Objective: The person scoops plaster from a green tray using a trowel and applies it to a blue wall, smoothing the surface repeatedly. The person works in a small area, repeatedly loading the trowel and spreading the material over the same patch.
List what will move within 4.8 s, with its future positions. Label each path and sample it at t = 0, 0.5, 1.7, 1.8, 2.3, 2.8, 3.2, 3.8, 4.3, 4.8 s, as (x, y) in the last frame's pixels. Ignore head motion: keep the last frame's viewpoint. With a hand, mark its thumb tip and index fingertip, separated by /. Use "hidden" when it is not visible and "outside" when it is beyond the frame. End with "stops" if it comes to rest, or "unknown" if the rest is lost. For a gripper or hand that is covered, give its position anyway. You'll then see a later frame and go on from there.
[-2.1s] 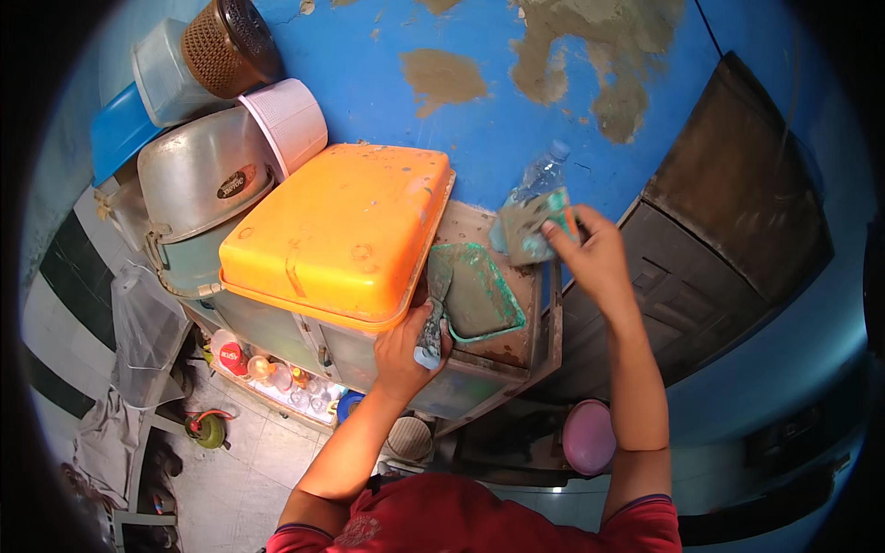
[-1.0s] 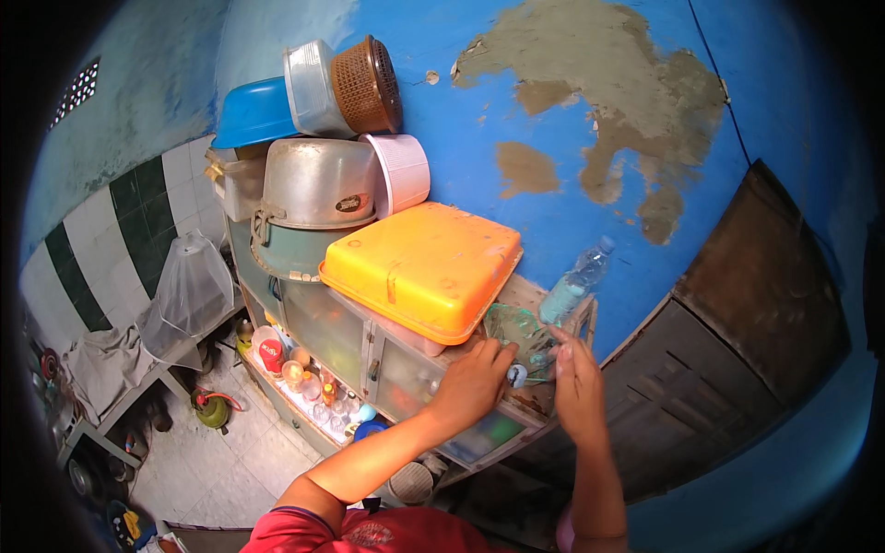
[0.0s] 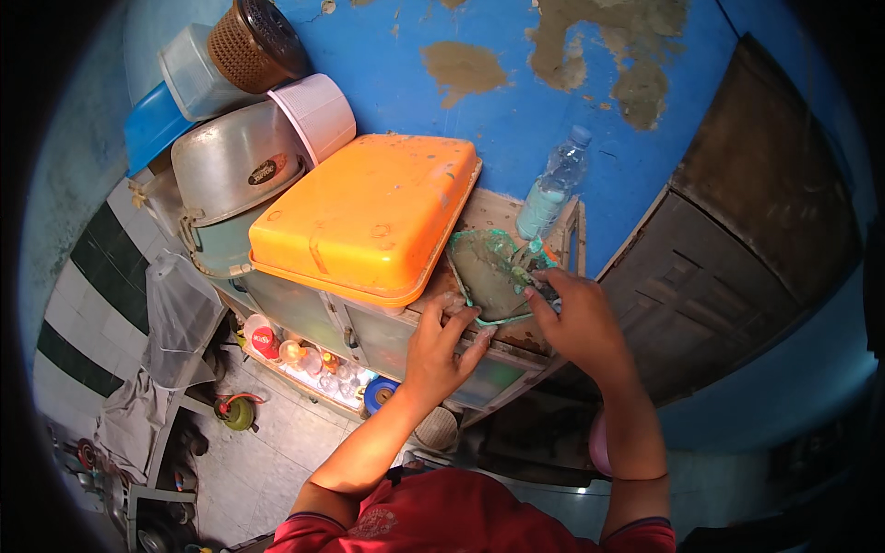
metal trowel with paint-stained handle: (527, 279) (522, 269) (510, 261) (513, 264) (525, 282) (534, 293) (542, 289) (546, 300) (553, 292) (547, 300)
left hand: (486, 334)/(474, 311) (491, 330)/(470, 307) (479, 326)/(460, 301) (479, 324)/(460, 301) (478, 323)/(448, 294) stops
right hand: (534, 294)/(540, 281) (526, 283)/(534, 274) (529, 272)/(527, 259) (531, 274)/(527, 262) (547, 289)/(540, 276) (558, 291)/(552, 290) (570, 278)/(563, 286) (584, 290)/(576, 302) (596, 291)/(585, 302) (578, 292)/(568, 299)

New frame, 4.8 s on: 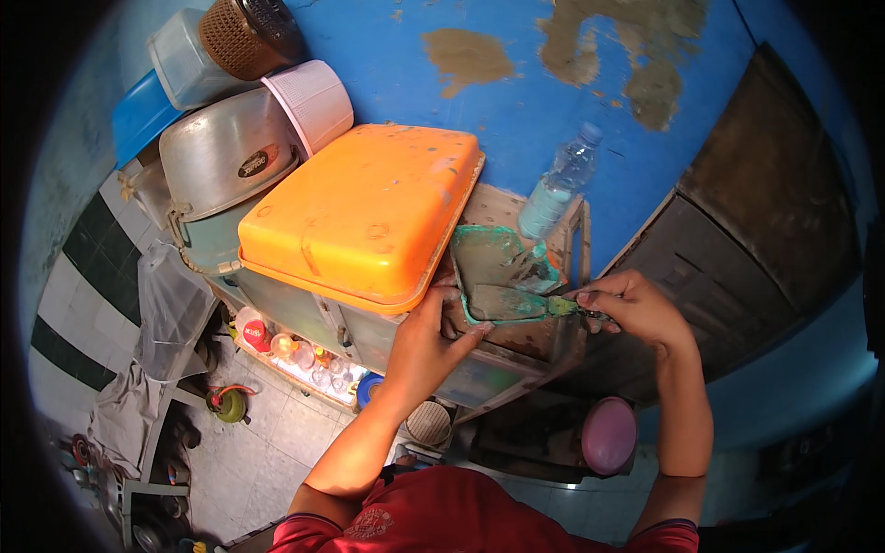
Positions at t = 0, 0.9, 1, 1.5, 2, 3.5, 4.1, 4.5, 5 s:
metal trowel with paint-stained handle: (550, 306) (552, 295) (556, 294) (558, 288) (562, 244) outside stops
left hand: (486, 330)/(455, 299) (483, 328)/(457, 292) (484, 328)/(457, 292) (485, 328)/(456, 290) (481, 334)/(461, 310) (494, 347)/(485, 332) stops
right hand: (583, 299)/(572, 305) (585, 286)/(570, 288) (590, 284)/(575, 289) (591, 316)/(584, 298) (610, 282)/(604, 275) outside outside outside outside

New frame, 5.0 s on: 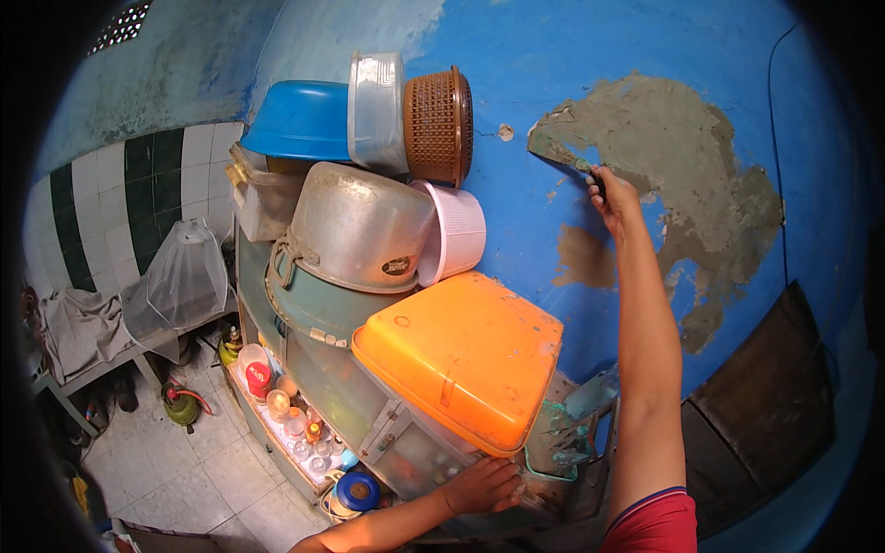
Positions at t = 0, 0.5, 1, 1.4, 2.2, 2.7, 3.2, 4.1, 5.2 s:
metal trowel with paint-stained handle: (573, 162) (572, 159) (573, 159) (576, 158) (573, 159) (578, 146) (589, 141) (636, 318) (579, 447)
right hand: (594, 167)/(591, 172) (593, 162)/(595, 169) (597, 161)/(598, 168) (603, 165)/(602, 175) (596, 166)/(597, 174) (604, 154)/(605, 164) (617, 149)/(615, 157) (661, 339)/(654, 327) (601, 458)/(596, 442)

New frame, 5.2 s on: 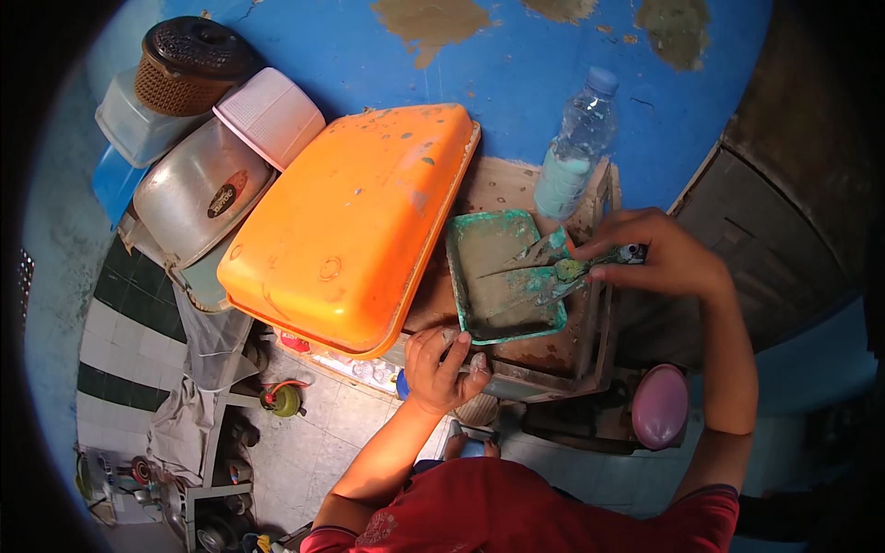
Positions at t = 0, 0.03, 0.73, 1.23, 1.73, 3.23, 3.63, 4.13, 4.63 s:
metal trowel with paint-stained handle: (557, 274) (557, 275) (572, 278) (559, 284) (566, 277) outside outside outside outside
left hand: (483, 358)/(468, 334) (482, 358)/(468, 333) (487, 360)/(469, 333) (484, 358)/(470, 332) (486, 356)/(472, 329) (508, 345)/(492, 322) (517, 348)/(503, 327) stops
right hand: (602, 280)/(582, 256) (600, 280)/(581, 257) (615, 280)/(593, 260) (602, 285)/(580, 265) (609, 277)/(590, 258) outside outside outside outside

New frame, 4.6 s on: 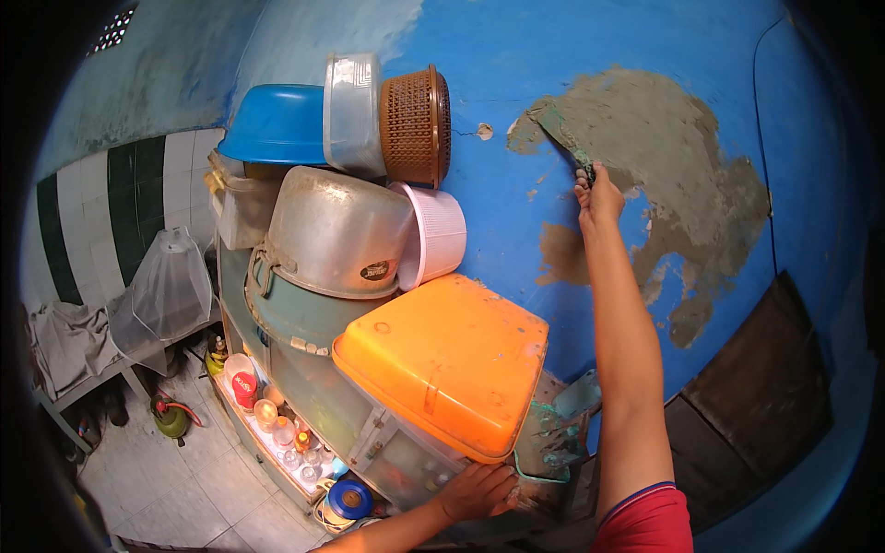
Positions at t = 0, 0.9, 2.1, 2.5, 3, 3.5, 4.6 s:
metal trowel with paint-stained handle: (570, 145) (575, 127) (586, 85) (565, 87) (555, 74) (564, 59) (556, 68)
left hand: (515, 493)/(513, 477) (518, 498)/(516, 479) (520, 500)/(519, 483) (521, 498)/(520, 486) (520, 499)/(524, 487) stops
right hand: (596, 162)/(588, 166) (603, 124)/(602, 136) (597, 64)/(610, 71) (561, 61)/(580, 67) (542, 47)/(556, 34) (549, 29)/(567, 14) (537, 38)/(555, 21)

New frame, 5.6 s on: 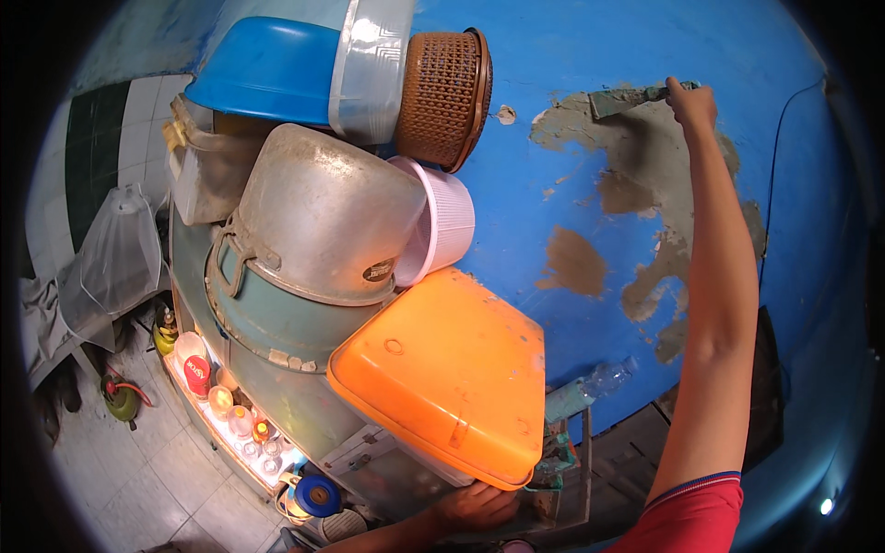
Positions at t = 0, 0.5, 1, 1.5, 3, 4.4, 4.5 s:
metal trowel with paint-stained handle: (642, 95) (636, 117) (614, 122) (612, 116) (623, 114) (668, 155) (673, 150)
right hand: (667, 81)/(692, 96) (667, 115)/(686, 134) (649, 122)/(667, 143) (642, 111)/(659, 131) (656, 110)/(675, 130) (690, 148)/(704, 166) (698, 146)/(710, 164)

